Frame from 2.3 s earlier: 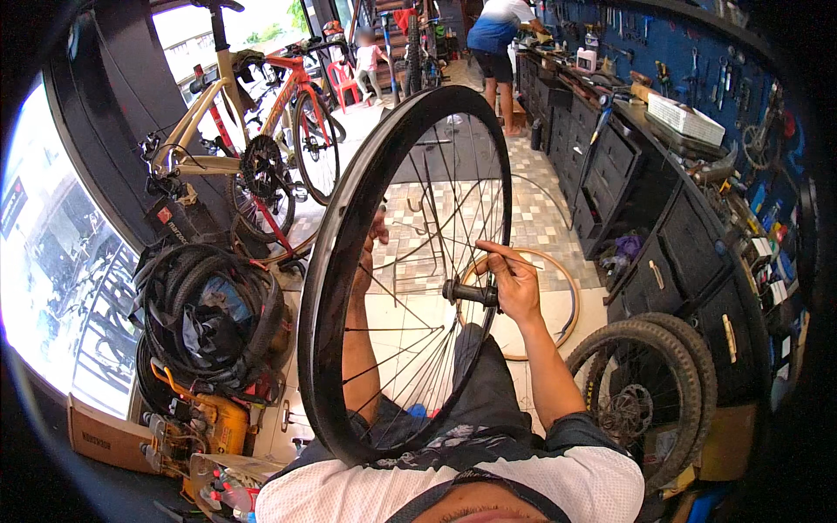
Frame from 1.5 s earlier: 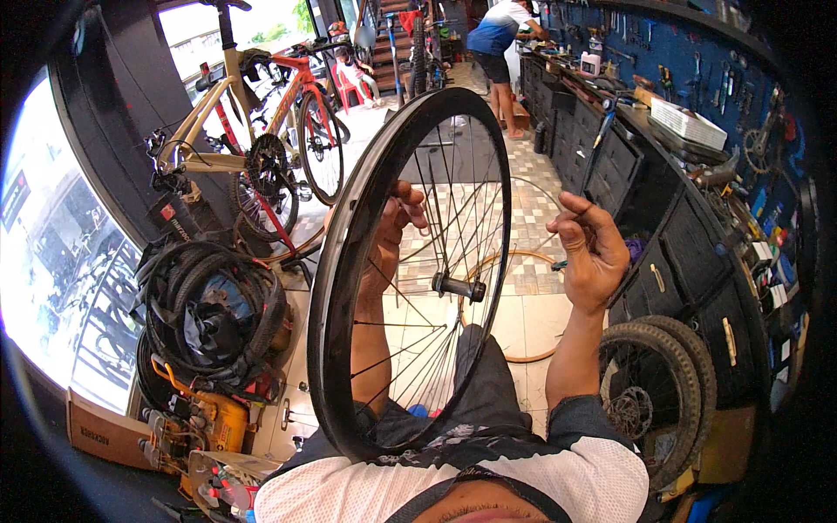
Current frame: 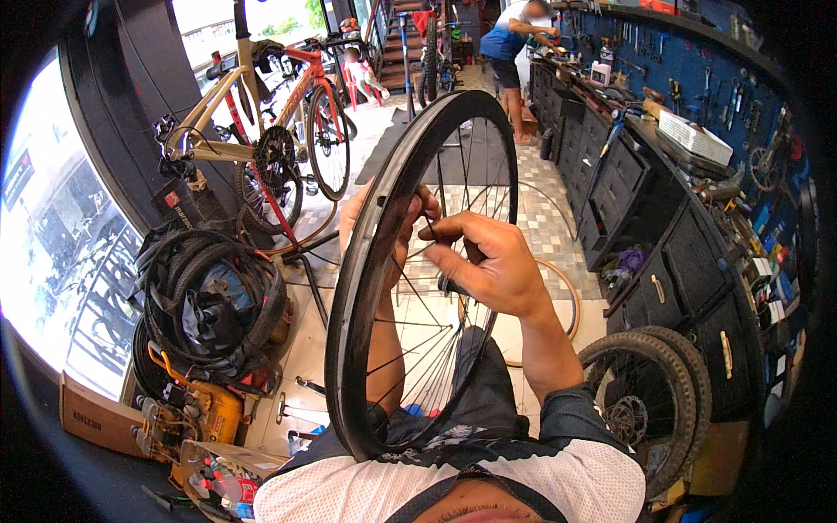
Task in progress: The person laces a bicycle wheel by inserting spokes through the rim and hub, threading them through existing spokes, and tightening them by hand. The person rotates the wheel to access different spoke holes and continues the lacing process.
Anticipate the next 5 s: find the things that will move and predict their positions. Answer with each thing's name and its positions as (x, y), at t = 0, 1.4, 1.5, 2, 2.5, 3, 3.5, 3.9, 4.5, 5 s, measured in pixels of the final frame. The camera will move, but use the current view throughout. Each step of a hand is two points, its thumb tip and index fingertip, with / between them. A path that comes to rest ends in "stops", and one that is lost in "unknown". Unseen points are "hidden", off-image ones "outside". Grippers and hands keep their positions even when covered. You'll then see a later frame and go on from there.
black bicycle wheel: (424, 275) (424, 274) (423, 275) (426, 274) (412, 277) (414, 276) (413, 277) (418, 275) (407, 276) (398, 278)
thin black spoke: (428, 225) (428, 225) (426, 226) (447, 220) hidden hidden hidden hidden hidden hidden
thin black spoke: hidden hidden hidden hidden hidden (439, 215) (442, 216) (446, 212) (459, 211) (452, 212)
left hand: (416, 202)/(413, 173) (411, 200)/(406, 165) (408, 199)/(406, 164) (408, 198)/(409, 164) (388, 173)/(409, 148) (412, 169)/(423, 160) (408, 165)/(430, 158) (420, 172)/(428, 159) (445, 158)/(447, 138) (436, 174)/(446, 163)
right hand: (427, 253)/(435, 231) (425, 244)/(435, 231) (425, 238)/(430, 226) (451, 208)/(446, 191) (425, 217)/(431, 210) (426, 218)/(441, 220) (431, 223)/(447, 228) (448, 215)/(462, 216) (475, 187)/(466, 187) (457, 180)/(449, 183)

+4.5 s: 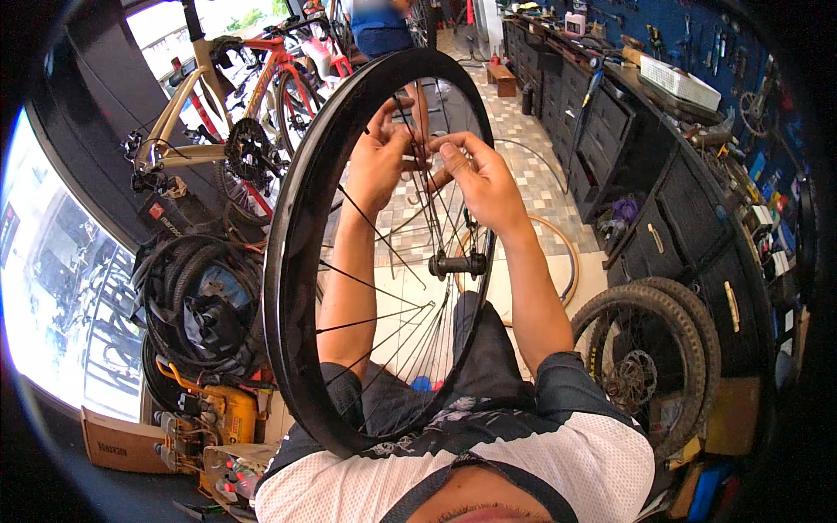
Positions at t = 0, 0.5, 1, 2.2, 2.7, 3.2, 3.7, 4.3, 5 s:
black bicycle wheel: (383, 251) (374, 254) (379, 251) (373, 246) (381, 245) (391, 246) (389, 246) (404, 246) (398, 251)
thin black spoke: (429, 177) (422, 179) (439, 164) (474, 245) (443, 240) (429, 224) (433, 206) (439, 211) (493, 197)
left hand: (408, 123)/(407, 102) (400, 141)/(410, 128) (420, 165)/(426, 157) (406, 235)/(423, 233) (420, 235)/(429, 237) (363, 211)/(372, 211) (439, 204)/(445, 211) (363, 150)/(396, 122) (394, 150)/(403, 124)
right hand: (441, 149)/(433, 150) (421, 144)/(415, 149) (448, 97)/(453, 101) (506, 252)/(509, 245) (477, 233)/(483, 208) (475, 228)/(475, 223) (476, 223)/(468, 210) (489, 220)/(476, 213) (551, 177)/(545, 164)

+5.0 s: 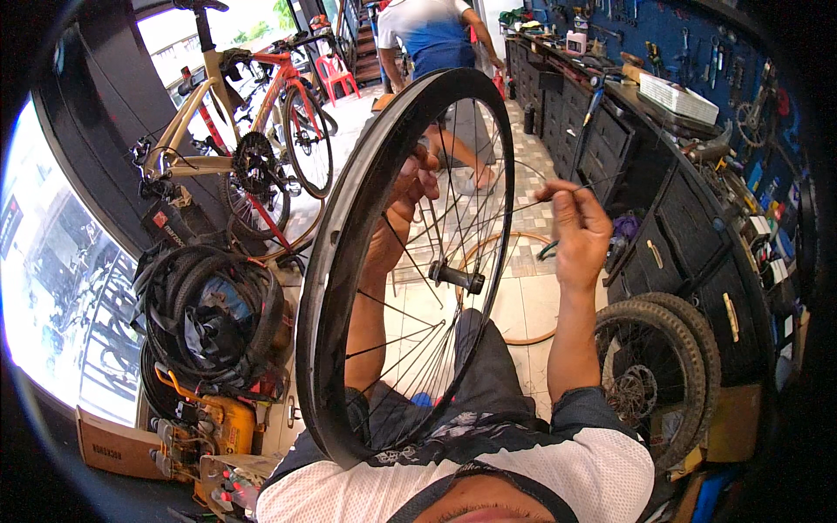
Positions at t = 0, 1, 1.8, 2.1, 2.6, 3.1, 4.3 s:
thin black spoke: (497, 216) (425, 209) (426, 210) (426, 205) (419, 203) (424, 198) hidden
left hand: (406, 170)/(413, 145) (393, 162)/(404, 138) (392, 168)/(406, 147) (397, 163)/(409, 140) (389, 160)/(409, 142) (399, 164)/(409, 138) (419, 126)/(448, 111)
right hand: (553, 196)/(547, 183) (430, 228)/(435, 212) (419, 221)/(426, 204) (420, 211)/(425, 194) (414, 206)/(427, 196) (417, 203)/(427, 190) (453, 195)/(456, 188)

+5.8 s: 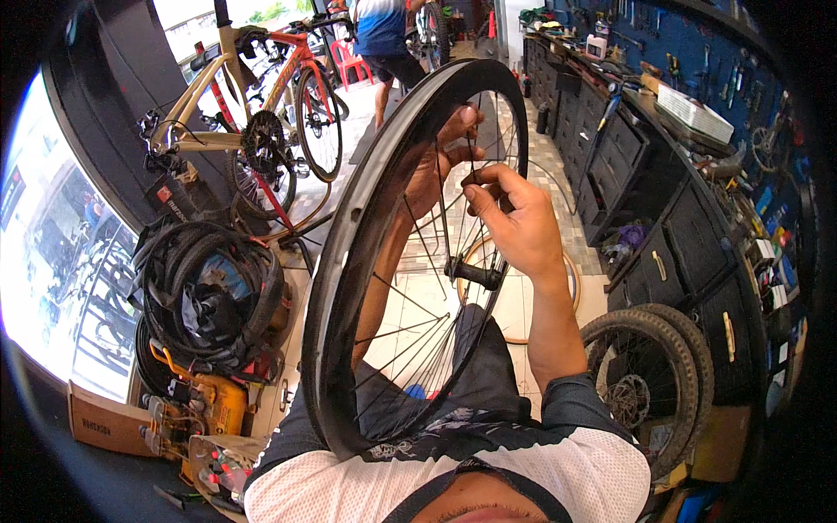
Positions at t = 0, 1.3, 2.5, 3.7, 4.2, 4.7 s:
black bicycle wheel: (416, 256) (410, 258) (409, 257) (389, 248) (389, 252) (400, 251)
thin black spoke: (471, 170) (462, 182) (435, 238) (468, 279) (480, 286) (524, 286)
left hand: (448, 119)/(472, 106) (445, 122)/(464, 116) (399, 202)/(406, 181) (384, 148)/(394, 126) (394, 108)/(410, 106) (423, 110)/(443, 115)
right hand: (472, 192)/(475, 184) (460, 195)/(464, 182) (433, 238)/(443, 228) (509, 304)/(515, 297) (520, 308)/(527, 302) (578, 297)/(576, 289)

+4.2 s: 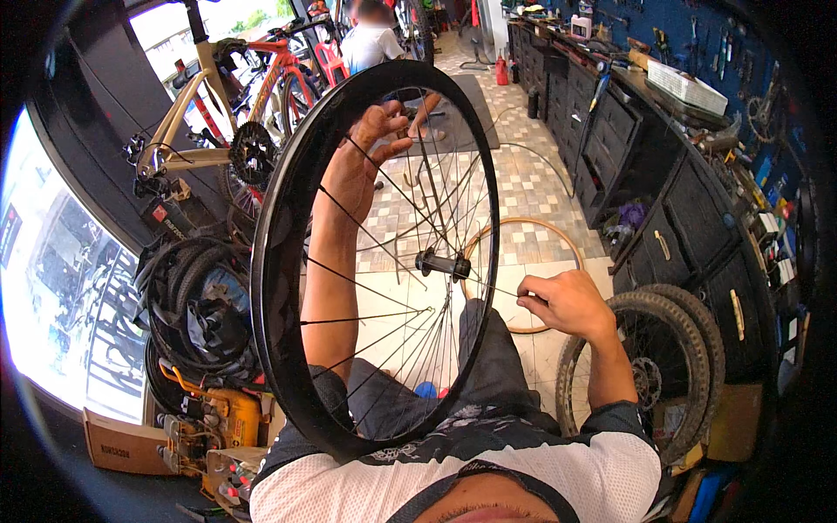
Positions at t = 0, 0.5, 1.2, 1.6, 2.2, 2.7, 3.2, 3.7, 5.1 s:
black bicycle wheel: (377, 259) (388, 257) (390, 263) (395, 261) (396, 261) (401, 260) (403, 255) (401, 256) (388, 256)
thin black spoke: (477, 282) (522, 278) (451, 247) (445, 220) (444, 211) (441, 201) (438, 196) (437, 189) (437, 197)
left hand: (366, 110)/(385, 105) (396, 108)/(419, 111) (381, 121)/(407, 106) (380, 126)/(409, 110) (392, 122)/(416, 105) (418, 114)/(438, 111) (415, 108)/(444, 104) (416, 107)/(442, 103) (288, 83)/(415, 86)
right hand: (520, 302)/(527, 295) (579, 286)/(577, 278) (480, 265)/(478, 249) (469, 251)/(469, 235) (460, 247)/(465, 234) (442, 229)/(452, 224) (437, 222)/(448, 212) (435, 209)/(437, 198) (431, 205)/(427, 194)

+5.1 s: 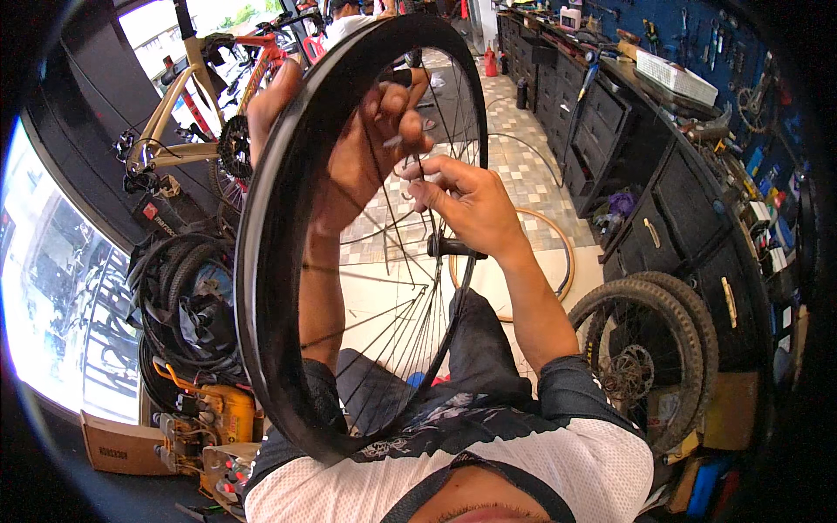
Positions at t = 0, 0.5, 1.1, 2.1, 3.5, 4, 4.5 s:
black bicycle wheel: (366, 238) (367, 227) (388, 239) (404, 235) (408, 230) stops
left hand: (266, 73)/(390, 71) (222, 148)/(359, 110) (349, 137)/(397, 103) (408, 115)/(434, 101) (371, 211)/(377, 206) (392, 207)/(385, 204) (399, 100)/(418, 89)
right hand: (412, 191)/(409, 180) (418, 213)/(418, 200) (428, 215)/(425, 200) (436, 204)/(439, 190) (481, 265)/(495, 242) (491, 265)/(497, 259) (494, 263)/(496, 256)

